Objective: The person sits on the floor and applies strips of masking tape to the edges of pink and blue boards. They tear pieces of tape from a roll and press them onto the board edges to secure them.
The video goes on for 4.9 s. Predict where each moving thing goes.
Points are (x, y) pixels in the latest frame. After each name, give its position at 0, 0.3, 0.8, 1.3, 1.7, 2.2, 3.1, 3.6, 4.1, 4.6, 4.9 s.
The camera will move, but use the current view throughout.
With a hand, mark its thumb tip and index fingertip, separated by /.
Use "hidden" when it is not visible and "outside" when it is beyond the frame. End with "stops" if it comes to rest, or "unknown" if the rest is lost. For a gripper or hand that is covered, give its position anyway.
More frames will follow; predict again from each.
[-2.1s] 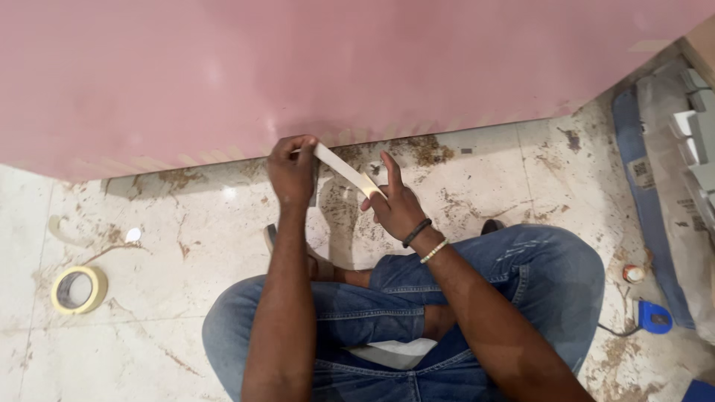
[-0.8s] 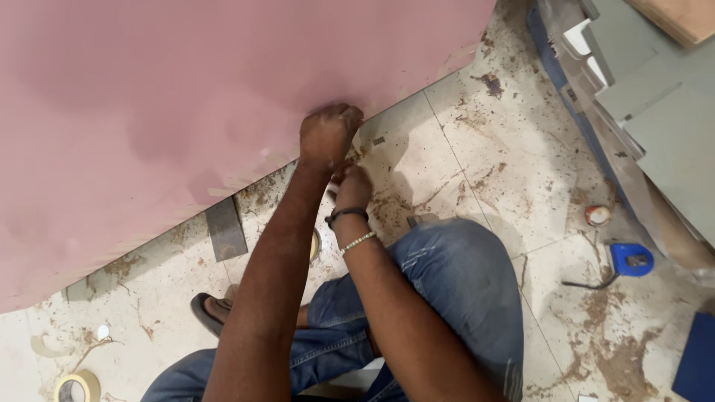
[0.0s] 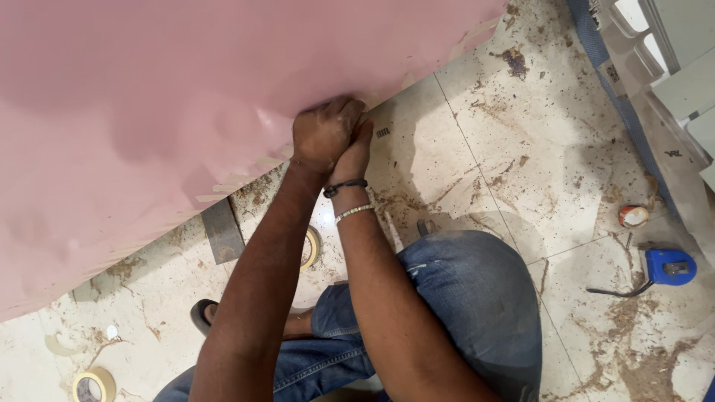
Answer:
narrow masking tape roll: (307, 247) (307, 247) (307, 247) (307, 247) (299, 243) (293, 231) (275, 228) (289, 245) (286, 258) (312, 254) (319, 231)
masking tape strip: hidden hidden hidden hidden hidden hidden hidden (234, 249) (219, 259) (320, 196) hidden
left hand: (369, 120)/(360, 110) (341, 105)/(330, 95) (233, 228)/(235, 225) (271, 222)/(273, 220) (274, 241)/(263, 235) (266, 245)/(256, 244) (216, 237)/(226, 229) (188, 242)/(198, 241) (177, 281)/(193, 276) (306, 186)/(288, 174) (434, 87)/(427, 74)
right hand: (374, 116)/(339, 102) (360, 118)/(319, 94) (367, 125)/(343, 112) (371, 112)/(338, 113) (341, 95)/(350, 87) (283, 285)/(279, 254) (286, 258)/(275, 247) (266, 262)/(266, 246) (262, 224)/(251, 234) (285, 246)/(302, 200) (390, 214)/(419, 214)

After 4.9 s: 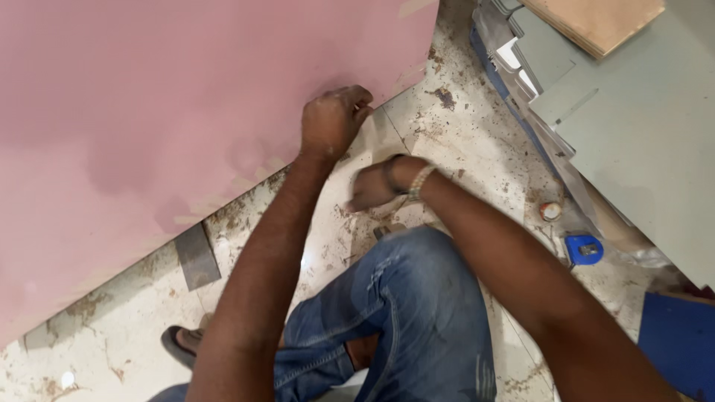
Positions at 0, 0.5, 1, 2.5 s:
narrow masking tape roll: (290, 234) (293, 209) stops
left hand: (370, 108)/(365, 99) (383, 93)/(382, 85) (380, 87)/(380, 81) unknown
right hand: (348, 207)/(372, 209) (403, 98)/(380, 104) (415, 94)/(376, 99) (138, 335)/(120, 258)

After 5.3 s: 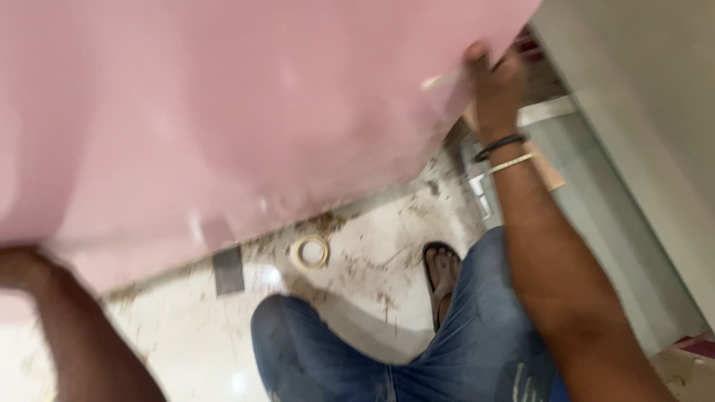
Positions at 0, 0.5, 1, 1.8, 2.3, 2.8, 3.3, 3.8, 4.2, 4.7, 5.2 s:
narrow masking tape roll: (311, 252) (304, 253) (416, 223) (580, 90) (587, 39) outside (634, 21) (661, 20) (656, 20) outside outside
right hand: (475, 51)/(476, 62) (494, 58)/(491, 75) (465, 193)/(453, 166) (532, 158)/(526, 125) (524, 136)/(528, 104) (532, 82)/(532, 59) (519, 118)/(528, 90) (534, 116)/(545, 82) (550, 119)/(550, 71) (566, 1)/outside outside

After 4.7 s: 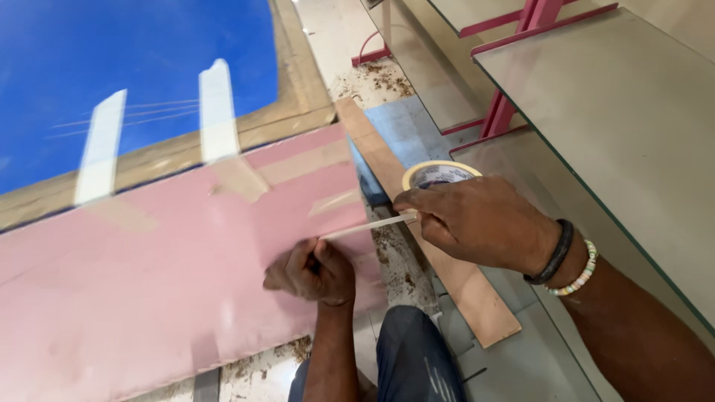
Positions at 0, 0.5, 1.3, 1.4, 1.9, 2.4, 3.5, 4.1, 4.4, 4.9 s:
narrow masking tape roll: (441, 184) (367, 141) (380, 191) (394, 197) (393, 187) (397, 261) (398, 172) (376, 174) (380, 207) (387, 221)
masking tape strip: (366, 227) (359, 226) (349, 226) (346, 230) (348, 224) (334, 237) stops
left hand: (320, 238)/(309, 245) (344, 230)/(314, 247) (358, 189)/(325, 222) (370, 200)/(327, 225) (366, 239)/(313, 221) (405, 279)/(366, 250) (314, 257)/(297, 281) (357, 214)/(352, 252) (356, 212)/(350, 252) (358, 243)/(332, 252)
right hand: (420, 221)/(404, 207) (349, 175)/(352, 167) (377, 164)/(366, 161) (389, 197)/(375, 166) (374, 213)/(352, 156) (397, 280)/(388, 215) (372, 206)/(371, 197) (363, 206)/(361, 200) (365, 178)/(359, 188) (376, 242)/(360, 195)

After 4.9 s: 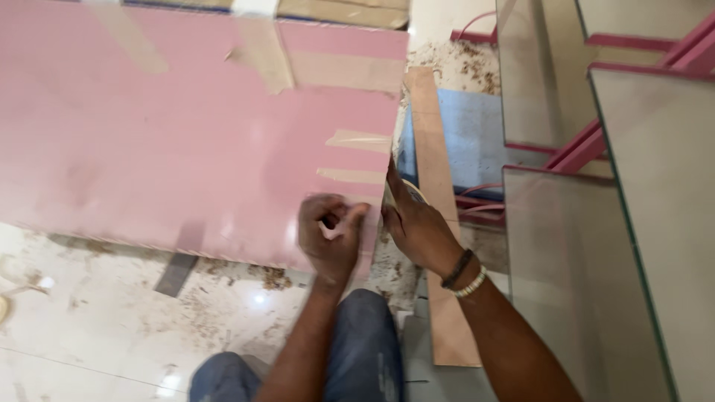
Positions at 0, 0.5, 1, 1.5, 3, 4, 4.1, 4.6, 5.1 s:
narrow masking tape roll: (409, 199) (425, 220) (394, 282) (377, 308) (397, 245) (371, 248) (377, 247) (375, 320) (422, 258)
masking tape strip: (362, 201) (337, 207) stops
masking tape strip: hidden hidden hidden (348, 283) (353, 250) (350, 239) stops
left hand: (370, 205)/(340, 201) (345, 194)/(316, 193) (375, 313)/(365, 259) (348, 265)/(348, 269) (378, 227)/(362, 241) (321, 226)/(315, 239) (320, 228)/(323, 235) (359, 299)/(358, 298) (328, 245)/(318, 256)
right hand: (387, 214)/(394, 160) (419, 219)/(417, 200) (388, 314)/(408, 239) (380, 323)/(382, 269) (394, 225)/(385, 233) (361, 260)/(382, 208) (364, 259)/(388, 205) (372, 338)/(377, 283) (391, 267)/(391, 255)

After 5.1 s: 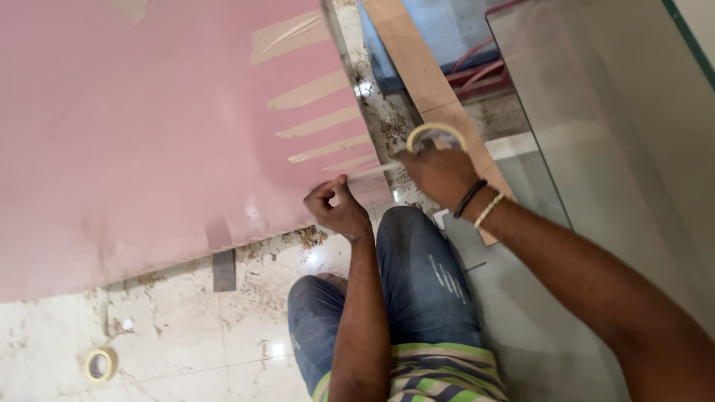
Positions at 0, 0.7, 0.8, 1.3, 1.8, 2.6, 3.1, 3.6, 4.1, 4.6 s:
narrow masking tape roll: (436, 145) (390, 111) (393, 116) (420, 187) (384, 176) (392, 173) (401, 240) (427, 173) (393, 133) (398, 151)
masking tape strip: (372, 171) (367, 170) (366, 175) (374, 157) (361, 169) (364, 162) (364, 162) hidden hidden hidden
left hand: (340, 176)/(335, 191) (372, 155)/(375, 186) (371, 153)/(374, 186) (383, 156)/(380, 181) (347, 173)/(333, 190) (332, 175)/(329, 186) (385, 233)/(384, 231) (343, 200)/(344, 204) (382, 193)/(361, 208) (379, 180)/(366, 202)
right hand: (409, 168)/(403, 157) (379, 143)/(369, 134) (383, 147)/(372, 139) (419, 175)/(407, 145) (375, 184)/(369, 134) (385, 190)/(378, 141) (405, 260)/(390, 208) (408, 195)/(402, 182) (379, 172)/(385, 161) (387, 168)/(389, 166)

